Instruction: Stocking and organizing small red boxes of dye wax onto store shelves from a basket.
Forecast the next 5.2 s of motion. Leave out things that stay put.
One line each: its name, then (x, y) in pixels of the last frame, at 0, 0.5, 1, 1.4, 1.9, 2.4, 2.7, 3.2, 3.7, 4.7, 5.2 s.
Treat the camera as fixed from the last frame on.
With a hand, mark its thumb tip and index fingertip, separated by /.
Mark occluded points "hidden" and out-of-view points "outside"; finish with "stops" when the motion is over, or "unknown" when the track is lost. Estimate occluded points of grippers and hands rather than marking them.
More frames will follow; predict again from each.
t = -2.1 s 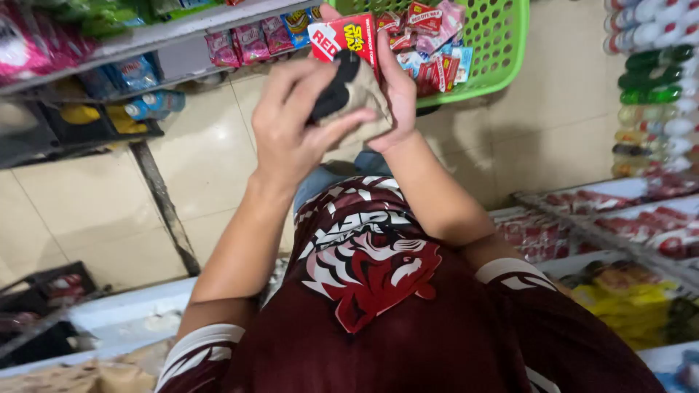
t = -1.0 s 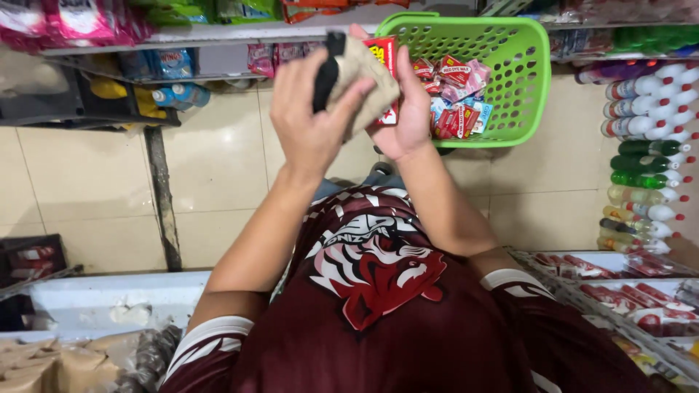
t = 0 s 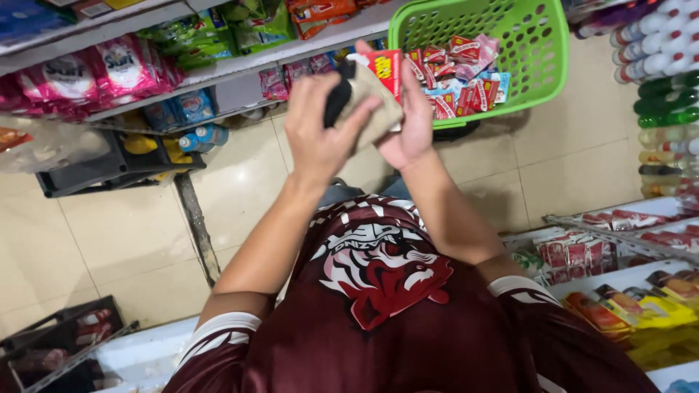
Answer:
beige cloth with black trim: (365, 103) (382, 96) (384, 56) (419, 105) (402, 84) (380, 57) (413, 104) (432, 67) (452, 103) (477, 48) (475, 56)
red dye wax box: (382, 83) (400, 74) (401, 107) (419, 76) (423, 87) (400, 108) (424, 66) (419, 116) (436, 52) (457, 95) (462, 96)
left hand: (377, 101)/(343, 78) (397, 99)/(364, 75) (400, 51)/(361, 29) (440, 105)/(405, 77) (417, 83)/(379, 57) (394, 37)/(356, 18) (424, 102)/(391, 76) (448, 70)/(422, 31) (470, 114)/(448, 72) (491, 25)/(458, 6) (490, 51)/(468, 13)
right hand: (406, 65)/(362, 45) (431, 54)/(379, 37) (424, 72)/(397, 57) (446, 58)/(395, 49) (441, 54)/(394, 60) (424, 69)/(387, 57) (459, 47)/(411, 34) (427, 94)/(431, 48) (458, 63)/(447, 42) (477, 75)/(473, 40) (499, 38)/(453, 39)

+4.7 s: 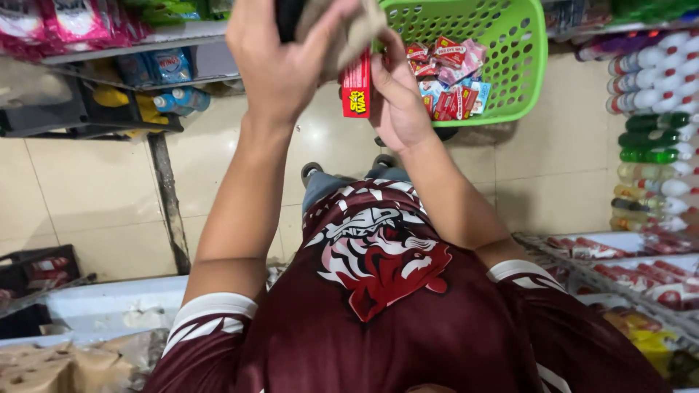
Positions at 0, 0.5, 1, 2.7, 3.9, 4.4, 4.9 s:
beige cloth with black trim: (333, 28) (336, 38) (338, 48) (347, 32) (327, 81) (292, 68) (335, 56)
red dye wax box: (356, 83) (353, 83) (349, 99) (393, 71) (335, 39) (349, 72) (347, 104)
left hand: (350, 5)/outside (357, 36)/outside (359, 47)/outside (349, 6)/outside (344, 81)/(306, 51) (314, 68)/(267, 37) (355, 65)/(322, 16)
right hand: (374, 64)/(375, 27) (389, 26)/(345, 20) (366, 69)/(351, 64) (412, 53)/(386, 39) (356, 53)/(346, 19) (369, 40)/(326, 23) (370, 62)/(348, 44)

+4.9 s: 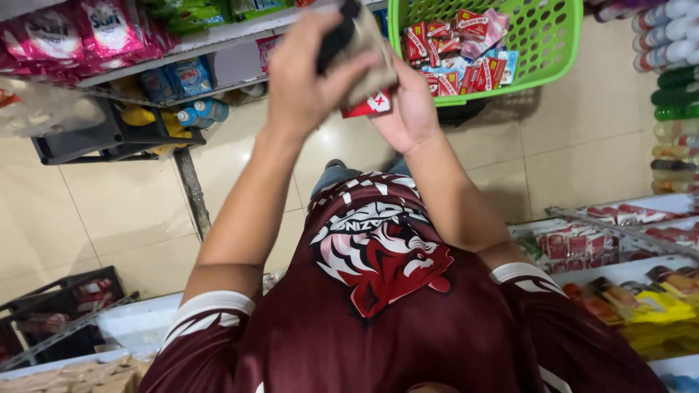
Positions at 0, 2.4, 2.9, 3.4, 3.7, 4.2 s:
beige cloth with black trim: (358, 52) (376, 60) (375, 50) (375, 42) (395, 91) (352, 32)
red dye wax box: (367, 100) hidden (382, 85) (383, 88) (388, 53) (405, 61)
left hand: (377, 59)/(344, 14) (401, 58)/(365, 11) unknown
right hand: (388, 55)/(365, 40) (367, 114)/(398, 22) (374, 72)/(380, 26) (402, 39)/(377, 39) (417, 32)/(393, 34) (440, 37)/(414, 26)

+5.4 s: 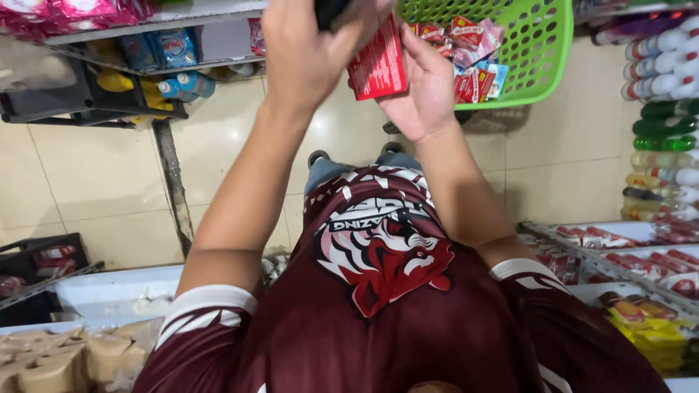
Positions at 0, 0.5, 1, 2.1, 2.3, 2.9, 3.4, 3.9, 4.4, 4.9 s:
beige cloth with black trim: hidden (340, 100) (324, 90) outside outside outside outside outside outside (358, 58)
red dye wax box: (378, 60) (388, 36) (348, 0) outside outside outside outside outside outside hidden
right hand: (407, 33)/(378, 16) (379, 65)/(402, 18) (355, 22)/outside outside outside outside outside outside outside outside/(462, 3)

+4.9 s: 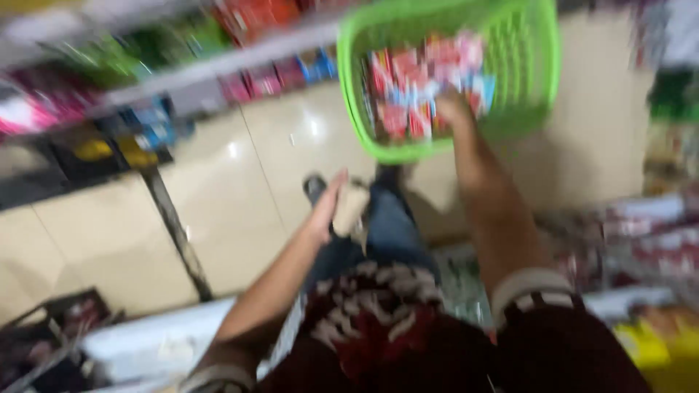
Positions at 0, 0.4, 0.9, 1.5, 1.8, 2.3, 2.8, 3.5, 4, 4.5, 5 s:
beige cloth with black trim: (349, 210) (365, 220) (367, 225) (316, 230) (256, 290) (178, 327) (229, 356) (221, 316) (271, 313) (317, 344) (336, 367)
red dye wax box: hidden hidden (418, 85) (360, 177) (303, 239) (256, 304) (253, 264) (277, 314) (318, 302) (331, 256) (343, 271)
left hand: (340, 176)/(355, 189) (356, 189)/(373, 204) (357, 197)/(373, 214) (319, 225)/(292, 183) (282, 293)/(220, 269) (199, 323)/(136, 308) (252, 359)/(197, 330) (261, 314)/(178, 295) (306, 303)/(226, 305) (342, 337)/(289, 324) (359, 371)/(310, 347)
right hand: (437, 101)/(437, 99) (419, 83)/(429, 78) (426, 79)/(421, 86) (378, 204)/(359, 161) (315, 228)/(287, 205) (269, 271)/(232, 269) (288, 266)/(252, 258) (295, 274)/(248, 276) (333, 263)/(290, 266) (348, 266)/(301, 245) (376, 272)/(331, 232)

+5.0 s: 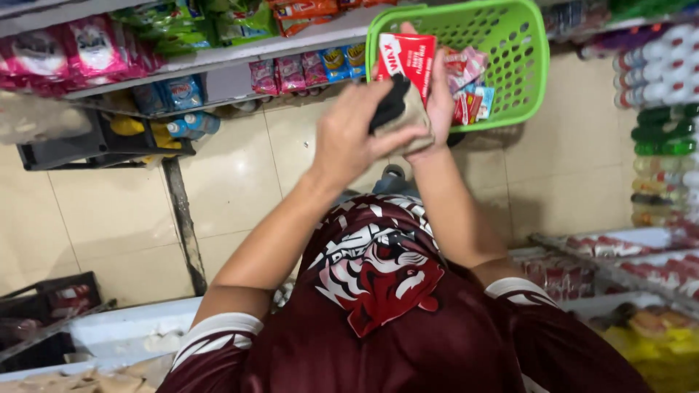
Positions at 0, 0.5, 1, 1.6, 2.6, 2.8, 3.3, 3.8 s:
beige cloth with black trim: (402, 114) (371, 87) (376, 76) (413, 102) (454, 68) (441, 93) (325, 65) (352, 112)
red dye wax box: (406, 66) (383, 122) (385, 122) (434, 77) (435, 123) (440, 131) (380, 94) (366, 91)
left hand: (419, 127)/(388, 80) (392, 99)/(351, 49) (395, 85)/(355, 36) (424, 97)/(392, 70) (475, 69)/(436, 31) (459, 102)/(425, 56) (339, 57)/(302, 28) (367, 123)/(331, 81)
right hand: (438, 55)/(402, 26) (407, 87)/(373, 70) (419, 81)/(386, 61) (463, 74)/(428, 62) (450, 92)/(447, 67) (440, 86)/(434, 57) (386, 95)/(399, 58) (390, 80)/(368, 52)

